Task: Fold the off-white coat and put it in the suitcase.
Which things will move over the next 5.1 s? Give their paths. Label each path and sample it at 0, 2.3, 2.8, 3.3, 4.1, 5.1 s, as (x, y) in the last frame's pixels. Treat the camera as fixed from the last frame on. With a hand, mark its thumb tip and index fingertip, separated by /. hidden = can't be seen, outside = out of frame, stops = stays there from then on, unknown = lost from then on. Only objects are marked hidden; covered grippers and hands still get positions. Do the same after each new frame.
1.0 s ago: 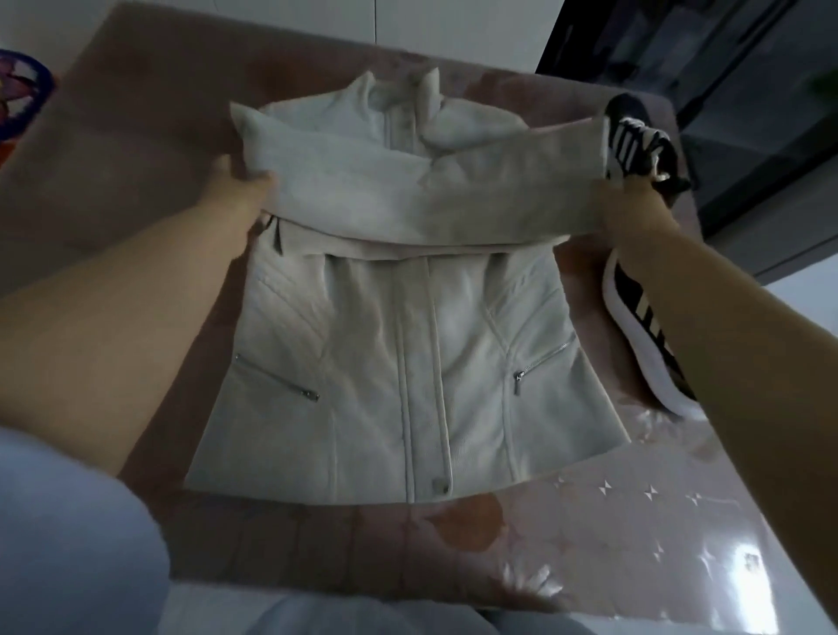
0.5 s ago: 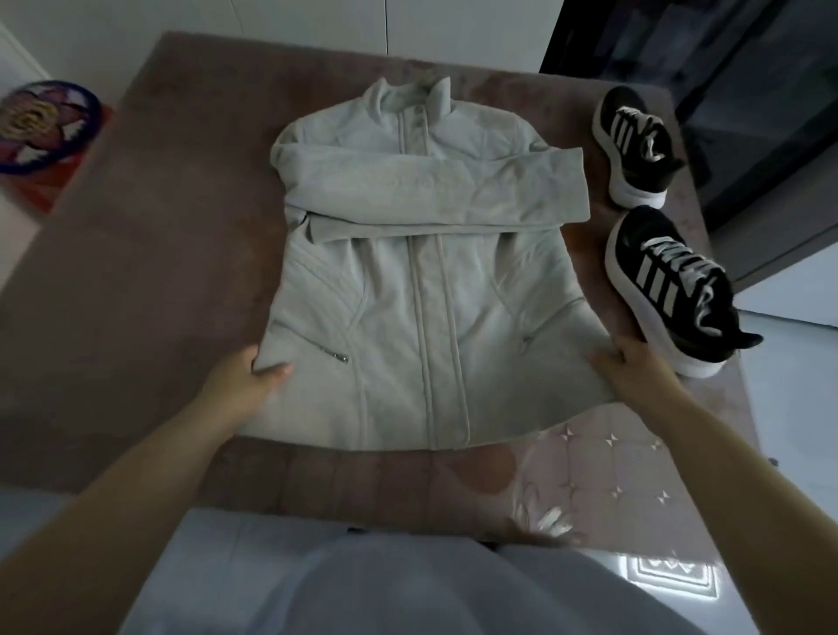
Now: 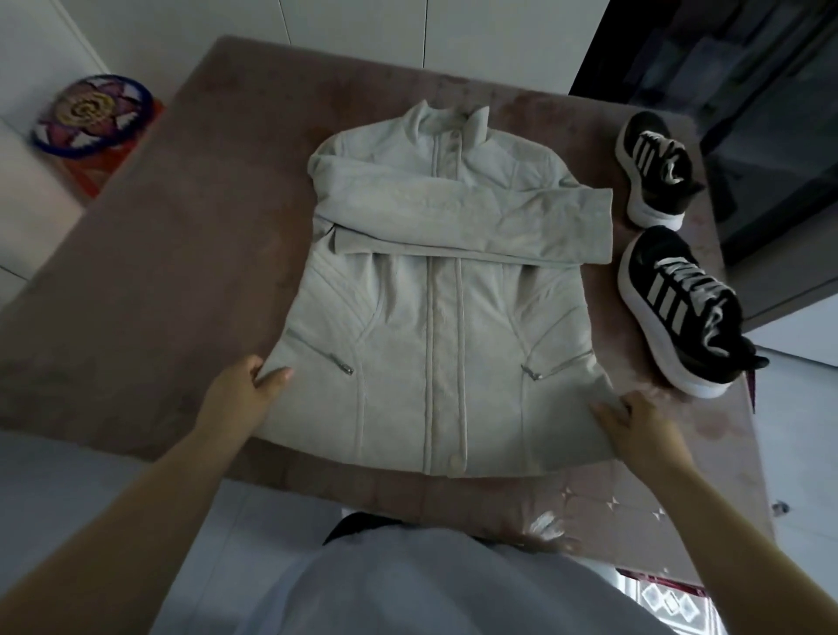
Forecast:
off-white coat: (445, 295) (443, 302) (447, 310) (455, 324) (453, 356) (442, 358)
right hand: (597, 403)/(619, 422) (531, 164)/(560, 144) unknown

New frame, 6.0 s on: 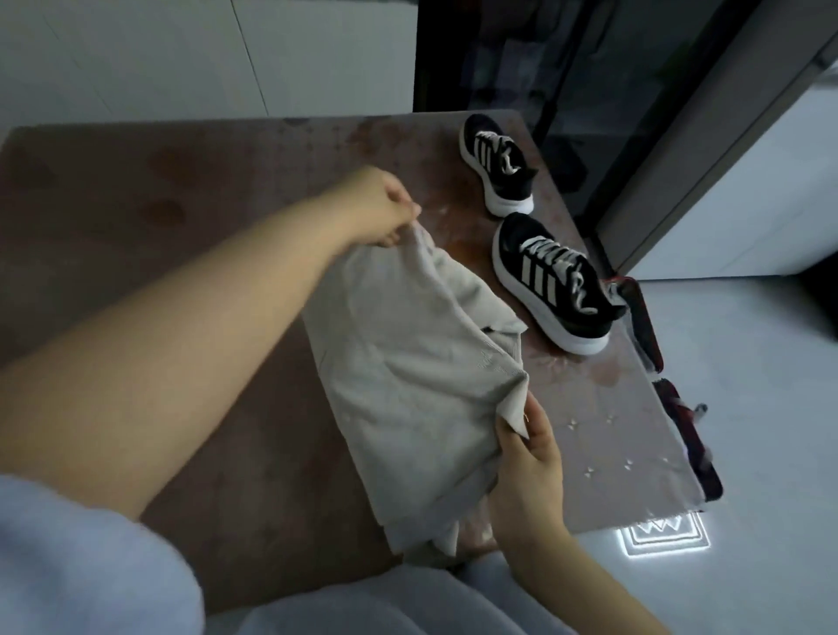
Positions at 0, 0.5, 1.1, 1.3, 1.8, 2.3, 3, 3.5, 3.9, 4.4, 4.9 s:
off-white coat: (412, 380) (419, 402) (426, 394) (427, 396) (418, 358) (412, 362) (442, 447) (746, 454) (771, 522) (638, 443) (574, 435)
left hand: (416, 209)/(417, 215) (418, 273)/(397, 275) (411, 277)/(416, 253) (415, 351)/(351, 316) (408, 326)/(339, 315) (396, 347)/(334, 330) (461, 448)/(424, 452) outside outside/(827, 465) (674, 413)/(658, 392) (594, 419)/(592, 397)
right hand: (495, 406)/(499, 380) (494, 407)/(512, 339) (454, 380)/(470, 316) (440, 371)/(442, 315) (454, 361)/(464, 298) (465, 350)/(486, 301) (517, 460)/(523, 419) outside outside (673, 471)/(670, 457) (593, 454)/(589, 466)

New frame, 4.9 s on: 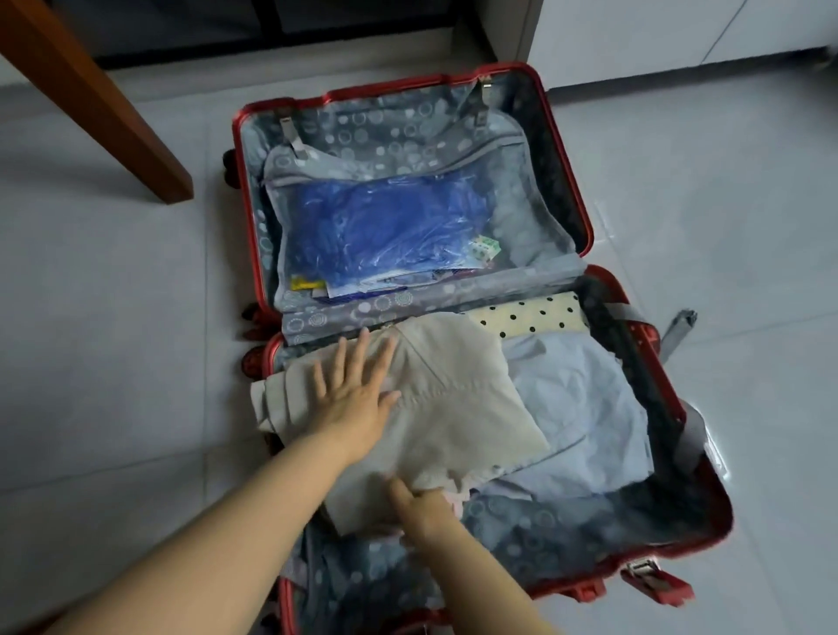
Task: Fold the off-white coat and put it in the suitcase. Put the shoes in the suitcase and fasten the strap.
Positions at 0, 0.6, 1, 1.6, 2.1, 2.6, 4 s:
off-white coat: (412, 412) (401, 405) (401, 404) (394, 399) stops
left hand: (397, 382)/(384, 328) (399, 476)/(393, 365) (400, 466)/(400, 361) unknown
right hand: (372, 482)/(383, 506) (432, 435)/(461, 352) (436, 428)/(453, 353) unknown

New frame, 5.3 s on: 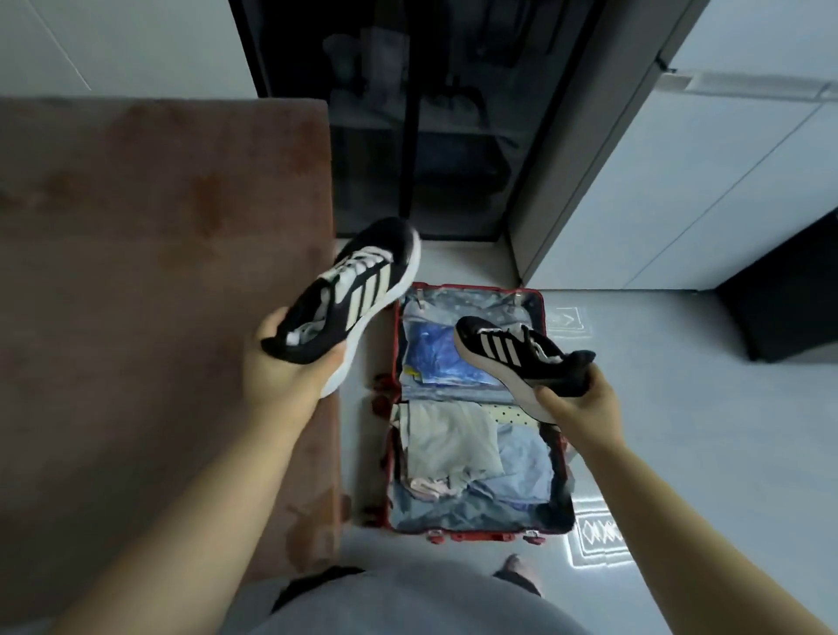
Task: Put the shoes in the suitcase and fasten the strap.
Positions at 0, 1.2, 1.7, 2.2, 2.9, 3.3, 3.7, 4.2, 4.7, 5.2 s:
black sneaker with white stripes: (351, 299) (447, 502) stops
black sneaker with white stripes: (520, 364) (526, 501) (516, 506) (520, 511) stops
gray strap with buckle prongs: (583, 436) (583, 436) (583, 436) (583, 436) (579, 443) (589, 436) (503, 443) (473, 435) (469, 446) (466, 445)
gray strap with buckle socket: hidden hidden (392, 494) (392, 494) (392, 494) (392, 494) (392, 494) (392, 494) (390, 489) (420, 448)
left hand: (344, 347)/(314, 315) (441, 508)/(426, 487) (420, 505)/(403, 489) (449, 503)/(421, 483) (492, 479)/(486, 457) (472, 477)/(463, 456) (415, 468)/(409, 447) (379, 469)/(371, 469) (385, 473)/(391, 475) (423, 452)/(424, 441)
right hand: (539, 393)/(555, 371) (551, 504)/(552, 488) (539, 504)/(543, 496) (546, 503)/(554, 501) (562, 466)/(561, 472) (592, 424)/(584, 422) (511, 438)/(505, 441) (467, 447)/(463, 447) (452, 460)/(463, 461) (455, 460)/(455, 453)

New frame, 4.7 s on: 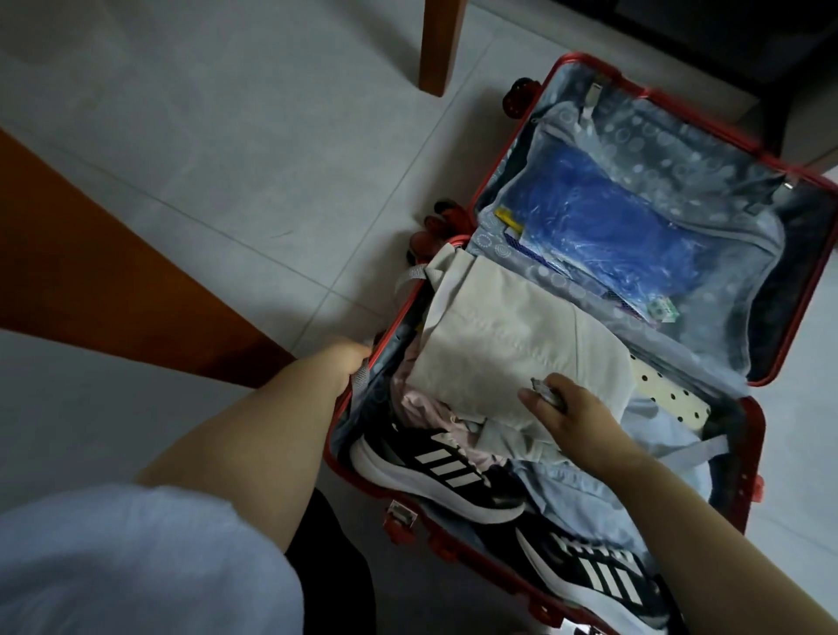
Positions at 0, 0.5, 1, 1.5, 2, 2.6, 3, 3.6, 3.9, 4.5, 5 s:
gray strap with buckle prongs: (550, 395) (556, 391) (534, 395) (538, 393) (535, 393) (526, 391) (527, 387) (539, 391) (554, 390) (565, 411) (586, 417)
gray strap with buckle socket: (360, 380) (464, 323) (480, 341) (479, 342) (482, 355) (472, 363) (473, 361) (498, 374) (511, 376) (487, 366) (487, 366)
left hand: (368, 351)/(378, 361) (463, 342)/(475, 324) (481, 363)/(500, 341) (486, 368)/(495, 339) (489, 378)/(492, 352) (484, 377)/(479, 352) (485, 380)/(486, 352) (502, 383)/(511, 357) (519, 383)/(527, 352) (484, 376)/(500, 344) (480, 381)/(499, 351)
right hand: (518, 392)/(546, 408) (528, 397)/(532, 383) (521, 399)/(518, 375) (523, 397)/(521, 366) (526, 399)/(524, 367) (510, 396)/(506, 370) (513, 395)/(513, 369) (513, 392)/(525, 353) (532, 399)/(531, 375) (573, 418)/(614, 426) (576, 415)/(586, 376)

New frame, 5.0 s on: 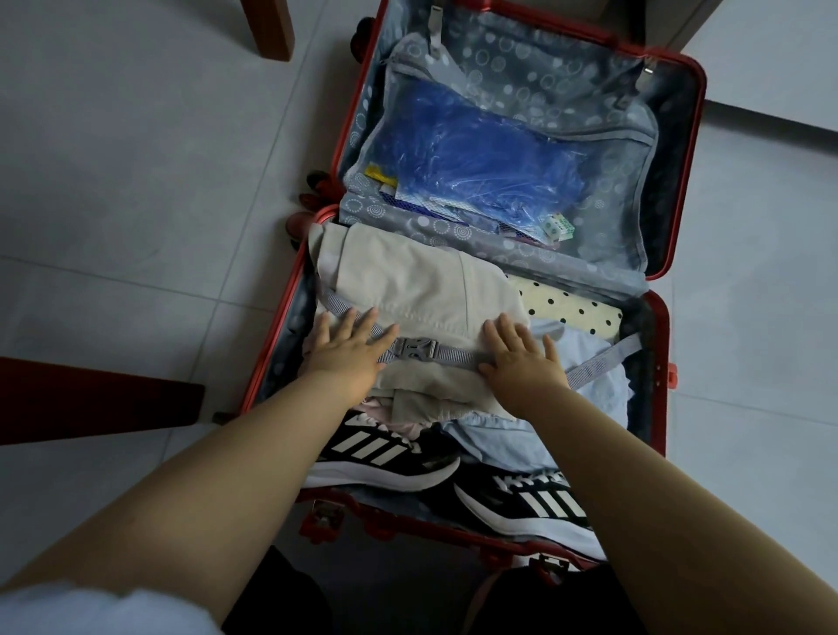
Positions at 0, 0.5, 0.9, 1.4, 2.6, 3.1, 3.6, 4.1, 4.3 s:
red suitcase lid: (517, 131) (517, 131) (517, 131) (517, 131) (517, 131) (529, 145) (607, 41) outside outside
left hand: (382, 352)/(396, 315) (432, 401)/(436, 328) unknown
right hand: (483, 358)/(487, 316) (568, 408)/(582, 348) unknown

